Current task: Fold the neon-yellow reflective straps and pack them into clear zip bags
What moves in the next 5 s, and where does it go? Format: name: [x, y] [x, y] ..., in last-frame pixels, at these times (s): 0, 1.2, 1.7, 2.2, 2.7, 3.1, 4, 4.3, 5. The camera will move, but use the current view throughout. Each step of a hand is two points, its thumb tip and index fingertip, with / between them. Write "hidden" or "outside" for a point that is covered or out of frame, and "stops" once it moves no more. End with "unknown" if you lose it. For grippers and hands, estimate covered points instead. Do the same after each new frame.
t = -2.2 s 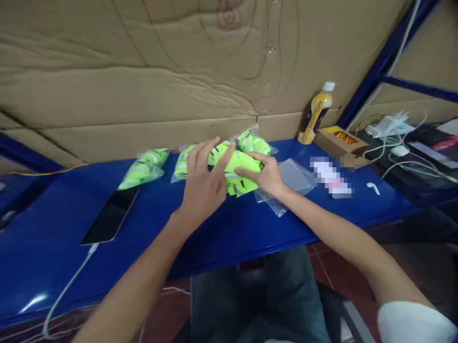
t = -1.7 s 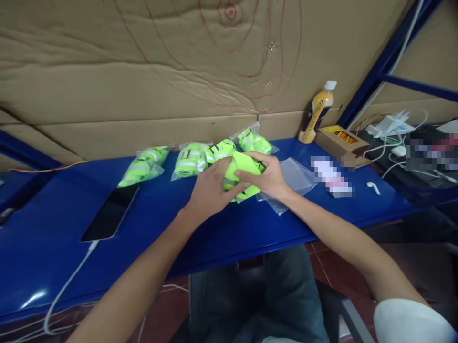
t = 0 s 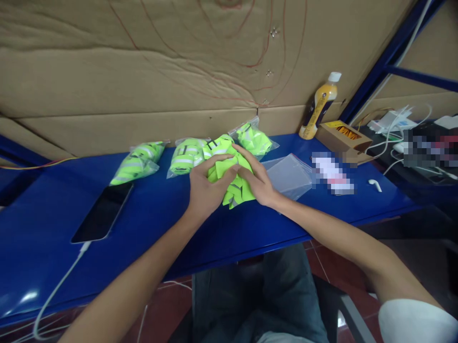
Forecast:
neon-yellow reflective strap bundle: [233, 179] [233, 187] [233, 188] [253, 154] [280, 129] [282, 133] [271, 155] [273, 157] [284, 180]
clear zip bag: [288, 178] [288, 178] [288, 178] [288, 178] [265, 203] [255, 192] [252, 145] [253, 148] [256, 160]
right hand: [235, 166]/[229, 146] [222, 186]/[221, 173] [229, 198]/[220, 168] [249, 158]/[247, 135] [275, 129]/[275, 114] [278, 132]/[279, 117] [259, 162]/[258, 143] [263, 165]/[264, 148] [282, 193]/[262, 166]

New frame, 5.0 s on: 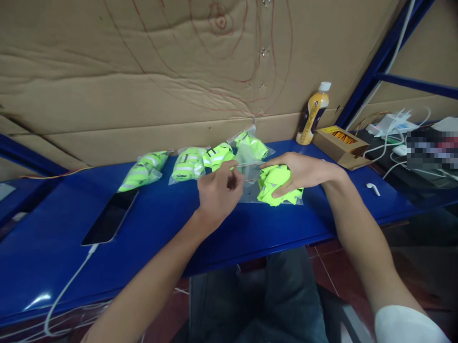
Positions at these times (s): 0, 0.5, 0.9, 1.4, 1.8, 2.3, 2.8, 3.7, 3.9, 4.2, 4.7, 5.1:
neon-yellow reflective strap bundle: [278, 185] [283, 179] [279, 184] [289, 165] [286, 162] [272, 179] [266, 172] [257, 174] [255, 176] [250, 179] [252, 182] [252, 187]
clear zip bag: [247, 167] [249, 171] [243, 176] [243, 158] [248, 171] [245, 185] [247, 181] [240, 180] [235, 183] [233, 182] [234, 183] [238, 187]
left hand: [236, 173]/[240, 168] [265, 209]/[251, 133] [249, 198]/[243, 151] [237, 175]/[232, 146] [240, 181]/[238, 151] [253, 203]/[247, 174] [253, 192]/[246, 174] [252, 199]/[244, 153] [247, 186]/[242, 171] [251, 186]/[238, 187] [243, 175]/[237, 185] [246, 179]/[245, 184]
right hand: [275, 198]/[256, 172] [287, 200]/[270, 171] [284, 203]/[265, 179] [300, 179]/[273, 151] [285, 170]/[273, 150] [274, 195]/[258, 169] [258, 183]/[259, 163] [246, 173]/[249, 160] [245, 180]/[248, 164] [242, 185]/[242, 169] [244, 178]/[242, 170] [240, 179]/[241, 177]

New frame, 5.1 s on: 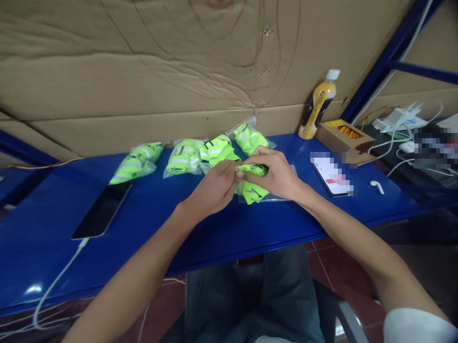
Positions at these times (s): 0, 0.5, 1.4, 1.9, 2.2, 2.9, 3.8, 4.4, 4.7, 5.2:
neon-yellow reflective strap bundle: [251, 182] [242, 170] [245, 169] [247, 170] [240, 168] [239, 171] [243, 177] [234, 172] stops
clear zip bag: [235, 181] [225, 173] [228, 174] [218, 174] [227, 177] [217, 186] [234, 179] [228, 177] stops
left hand: [245, 173]/[243, 178] [227, 152]/[221, 171] [239, 185]/[233, 155] [243, 183]/[242, 159] [246, 187]/[237, 156] [246, 187]/[238, 168] [248, 187]/[240, 170] [251, 181]/[232, 166] [252, 189]/[240, 160] [258, 193]/[239, 148]
right hand: [238, 173]/[240, 171] [239, 173]/[235, 150] [238, 164]/[247, 161] [242, 163]/[249, 162] [238, 180]/[235, 153] [238, 191]/[226, 150] [238, 177]/[230, 169] [235, 178]/[241, 165] [244, 175]/[233, 155] [241, 164]/[237, 160]

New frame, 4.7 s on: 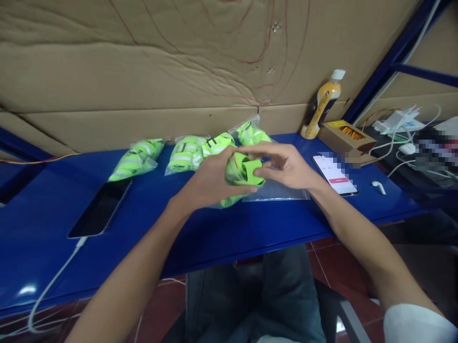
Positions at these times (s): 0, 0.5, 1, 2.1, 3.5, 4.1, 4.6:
neon-yellow reflective strap bundle: [241, 173] [241, 171] [241, 180] [220, 175] [231, 172] [227, 179] [233, 185]
clear zip bag: [234, 176] [235, 173] [238, 180] [220, 170] [230, 167] [227, 174] [233, 179]
left hand: [258, 188]/[245, 159] [264, 192]/[245, 146] [255, 189]/[243, 169] [230, 142]/[225, 137] [219, 134]/[226, 149] [216, 137]/[218, 150] [229, 144]/[227, 147]
right hand: [251, 174]/[240, 153] [248, 163]/[243, 158] [242, 181]/[233, 177] [229, 170]/[241, 172] [255, 142]/[252, 145] [251, 148]/[250, 150] [248, 153]/[250, 155]

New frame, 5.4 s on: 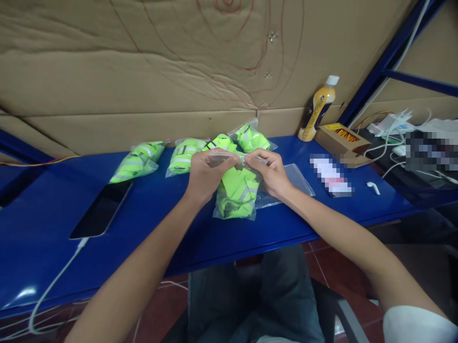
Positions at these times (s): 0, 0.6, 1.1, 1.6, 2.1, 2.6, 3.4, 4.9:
neon-yellow reflective strap bundle: [237, 191] [234, 192] [204, 153] [181, 151] [168, 150] [155, 148] stops
clear zip bag: [236, 187] [233, 188] [202, 145] [182, 146] [171, 146] [157, 145] stops
clear zip bag: [283, 187] [283, 187] [283, 187] [283, 187] [283, 187] [264, 175] [200, 146] [208, 188]
left hand: [241, 157]/[238, 160] [234, 150]/[234, 162] [217, 141]/[202, 128] [194, 131]/[181, 125] [192, 146]/[182, 138] [234, 159]/[225, 152] [187, 131]/[169, 119] [235, 195]/[224, 154]
right hand: [242, 158]/[246, 164] [243, 157]/[244, 162] [258, 141]/[253, 144] [249, 159]/[244, 162] [252, 183]/[258, 172] [257, 181]/[263, 172] [245, 147]/[253, 152] [230, 143]/[233, 138]

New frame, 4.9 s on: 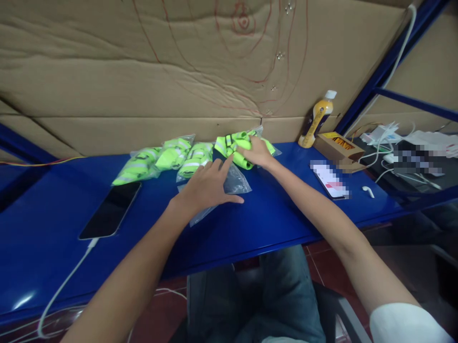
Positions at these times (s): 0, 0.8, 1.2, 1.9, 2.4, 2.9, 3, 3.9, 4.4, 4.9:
neon-yellow reflective strap with black buckle: [235, 149] [249, 124] [232, 134] [222, 108] [223, 113] [227, 122] [229, 125] [252, 115] [247, 131] [248, 135]
left hand: [242, 197]/[232, 158] [243, 137]/[243, 124] [231, 113]/[225, 116] [200, 89]/[194, 89] [193, 82]/[180, 85] [227, 99]/[213, 100] [222, 99]/[210, 98] [229, 104]/[221, 61] [242, 111]/[239, 98] [242, 113]/[238, 107]
right hand: [236, 147]/[239, 143] [261, 99]/[263, 73] [253, 123]/[249, 122] [249, 116]/[255, 100] [259, 86]/[265, 85] [237, 117]/[241, 93] [242, 107]/[248, 97] [258, 65]/[264, 93] [234, 92]/[248, 108] [233, 98]/[246, 109]

